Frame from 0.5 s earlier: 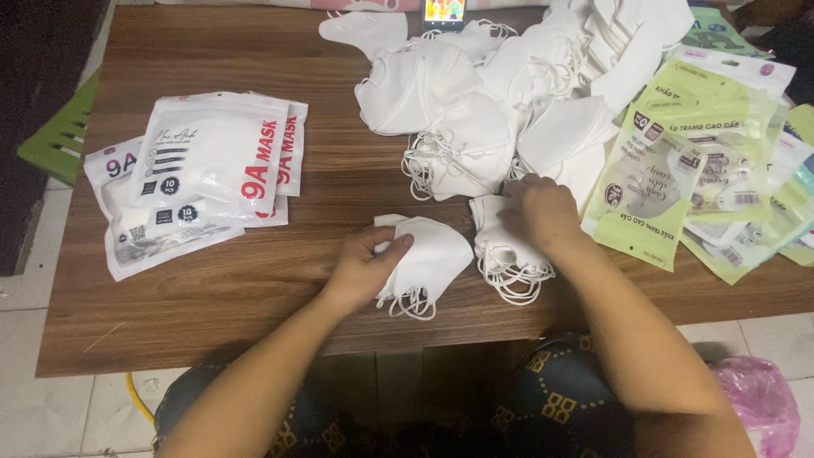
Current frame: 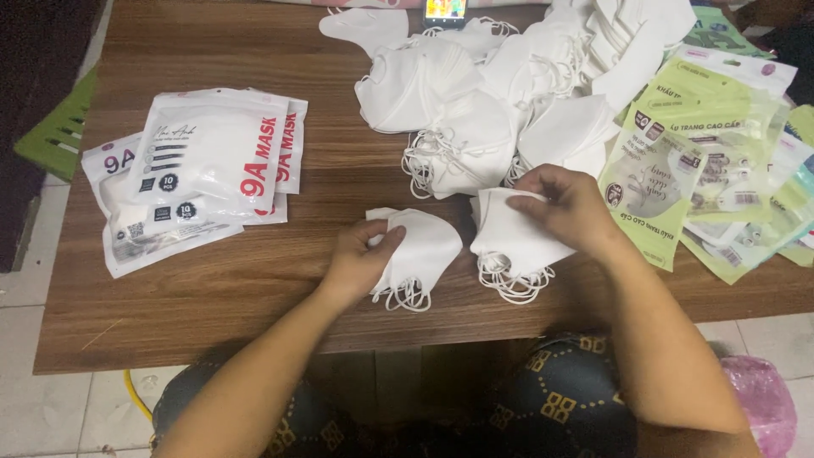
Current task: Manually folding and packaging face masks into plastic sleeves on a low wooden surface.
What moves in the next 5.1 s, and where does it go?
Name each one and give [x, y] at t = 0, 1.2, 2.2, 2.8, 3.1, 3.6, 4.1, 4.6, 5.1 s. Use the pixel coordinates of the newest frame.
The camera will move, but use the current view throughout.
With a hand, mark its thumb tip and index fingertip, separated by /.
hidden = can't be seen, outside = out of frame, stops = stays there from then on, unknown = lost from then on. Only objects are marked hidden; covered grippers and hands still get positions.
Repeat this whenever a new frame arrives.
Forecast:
white folded face mask: [518, 229] [432, 260] [426, 243] [419, 240] [413, 234] [417, 236] [411, 240] hidden hidden
white folded face mask: hidden [520, 227] [520, 227] [520, 227] [520, 227] [510, 230] [492, 240] [443, 263] [426, 247]
left hand: [401, 233]/[404, 234] [396, 231]/[405, 234] [385, 222]/[396, 224] [393, 222]/[393, 223] [384, 218]/[385, 218] [388, 221]/[388, 221] [393, 226]/[394, 226] [408, 238]/[408, 236] [397, 229]/[399, 228]
right hand: [515, 211]/[518, 198] [439, 254]/[442, 227] [460, 236]/[456, 227] [474, 227]/[470, 211] [502, 233]/[509, 196] [514, 211]/[507, 194] [490, 215]/[487, 205] [442, 241]/[442, 233] [490, 234]/[496, 201]

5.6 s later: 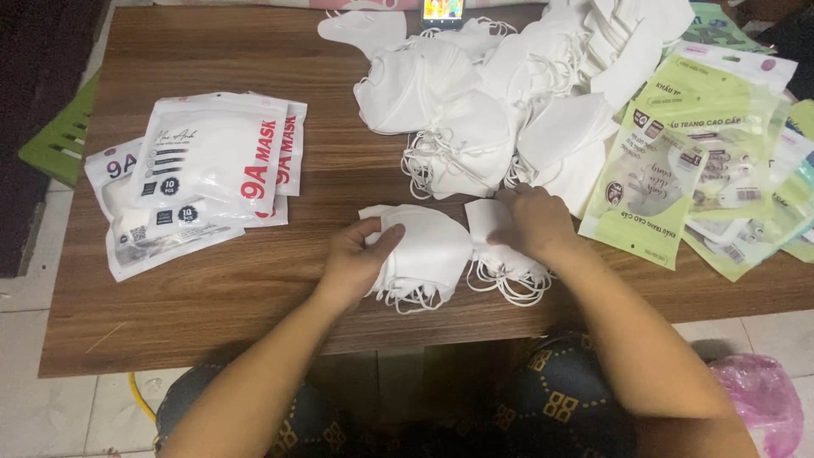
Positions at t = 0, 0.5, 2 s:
white folded face mask: [505, 233] [505, 232] [429, 255]
right hand: [497, 236]/[499, 199] [509, 209]/[507, 198] [490, 217]/[492, 197]

